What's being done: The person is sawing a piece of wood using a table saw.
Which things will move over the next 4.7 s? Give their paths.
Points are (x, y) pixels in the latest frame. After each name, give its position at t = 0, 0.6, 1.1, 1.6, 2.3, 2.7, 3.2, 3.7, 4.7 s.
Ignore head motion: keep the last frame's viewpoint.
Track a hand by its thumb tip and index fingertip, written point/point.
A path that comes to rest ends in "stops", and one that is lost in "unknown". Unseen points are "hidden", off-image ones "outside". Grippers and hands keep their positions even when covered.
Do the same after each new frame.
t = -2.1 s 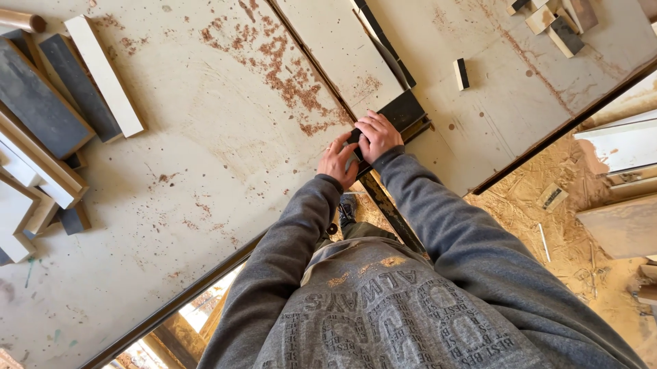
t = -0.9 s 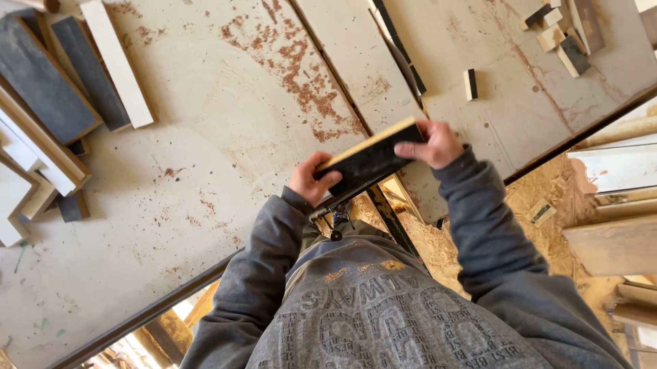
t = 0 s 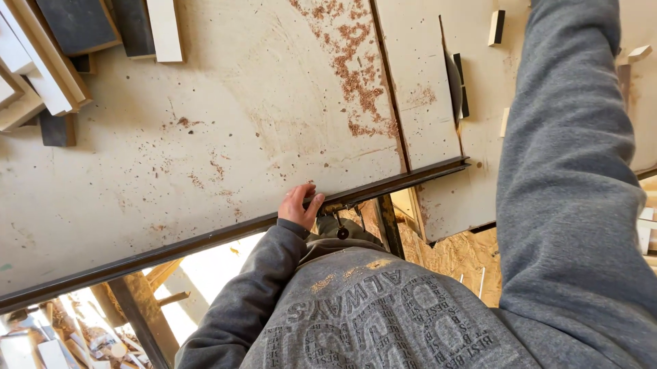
black rectangular wood board: (411, 82) outside (311, 146) (308, 152) stops
long thin white wood strip: (49, 56) (49, 56) (49, 56) (47, 62) (565, 198) outside outside (611, 197) (258, 62)
left hand: (322, 196)/(312, 188) (306, 192)/(300, 186) (103, 108)/(64, 107) (79, 122)/(89, 127) (360, 222)/(359, 208) (386, 222)/(382, 208) (361, 224)/(358, 211) (357, 217)/(353, 205) (217, 139)/(207, 131)

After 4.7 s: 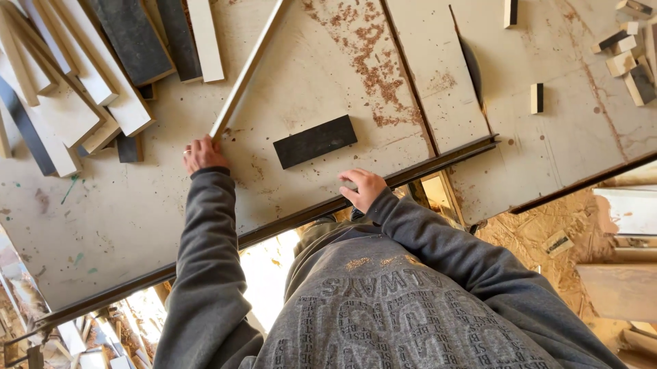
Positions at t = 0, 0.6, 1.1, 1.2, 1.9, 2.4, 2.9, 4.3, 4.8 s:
black rectangular wood board: (315, 141) (350, 156) (440, 151) (445, 151) (457, 152) (461, 152) (460, 148) (455, 125) (450, 121)
long thin white wood strip: (251, 62) (286, 77) stops
sliding saw table with metal fence: (246, 123) (246, 123) (246, 123) (246, 123) (246, 123) (246, 123) (293, 116) (295, 93) (291, 91)
left hand: (222, 141)/(212, 135) (353, 174)/(342, 144) (419, 172)/(430, 152) (424, 172)/(437, 150) (440, 199)/(443, 157) (440, 200)/(446, 161) (443, 194)/(446, 156) (439, 166)/(441, 130) (436, 162)/(435, 125)
right hand: (341, 189)/(341, 177) (366, 167)/(368, 144) (440, 165)/(441, 147) (445, 166)/(445, 146) (452, 164)/(447, 148) (451, 164)/(445, 147) (452, 160)/(443, 142) (447, 132)/(440, 115) (442, 127)/(434, 112)

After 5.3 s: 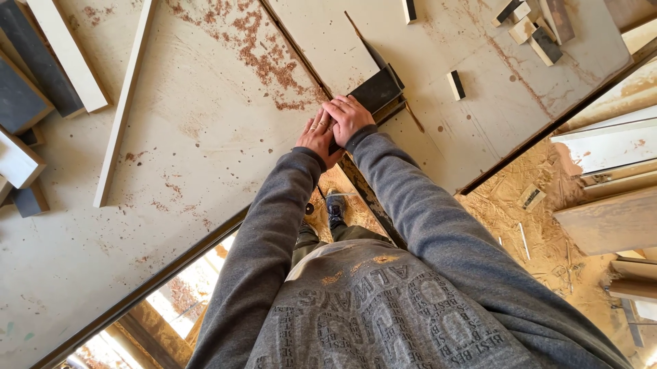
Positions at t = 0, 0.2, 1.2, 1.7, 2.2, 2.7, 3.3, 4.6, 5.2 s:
black rectangular wood board: (370, 96) (368, 102) (381, 120) (384, 119) (385, 116) (388, 112) (388, 102) (381, 111) (376, 133)
sliding saw table with metal fence: (169, 115) (168, 115) (166, 132) (170, 134) (173, 131) (176, 126) (178, 123) (177, 129) (168, 144)
left hand: (343, 150)/(336, 117) (342, 153)/(336, 121) (352, 174)/(346, 137) (357, 171)/(350, 136) (358, 168)/(351, 133) (361, 164)/(353, 128) (361, 156)/(354, 122) (359, 160)/(352, 126) (354, 183)/(347, 148)
right hand: (339, 117)/(327, 102) (337, 121)/(326, 106) (348, 141)/(339, 125) (353, 140)/(341, 125) (354, 134)/(343, 121) (357, 132)/(345, 118) (357, 123)/(346, 111) (353, 129)/(342, 117) (349, 149)/(338, 136)

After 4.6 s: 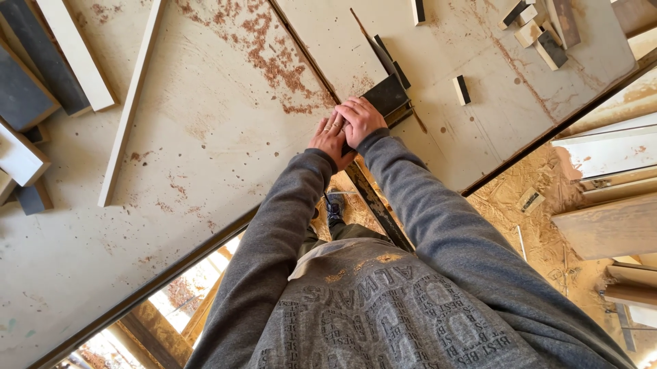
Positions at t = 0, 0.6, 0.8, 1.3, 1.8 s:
black rectangular wood board: (378, 101) (374, 123) (372, 125) (372, 129) (375, 134)
sliding saw table with metal fence: (174, 116) (165, 131) (161, 134) (167, 138) (167, 138)
left hand: (356, 150)/(349, 117) (351, 174)/(344, 139) (346, 175)/(341, 140) (343, 145)/(343, 125) (341, 152)/(349, 130)
right hand: (350, 119)/(339, 107) (346, 139)/(335, 127) (343, 141)/(333, 129) (354, 154)/(351, 134) (353, 165)/(348, 148)

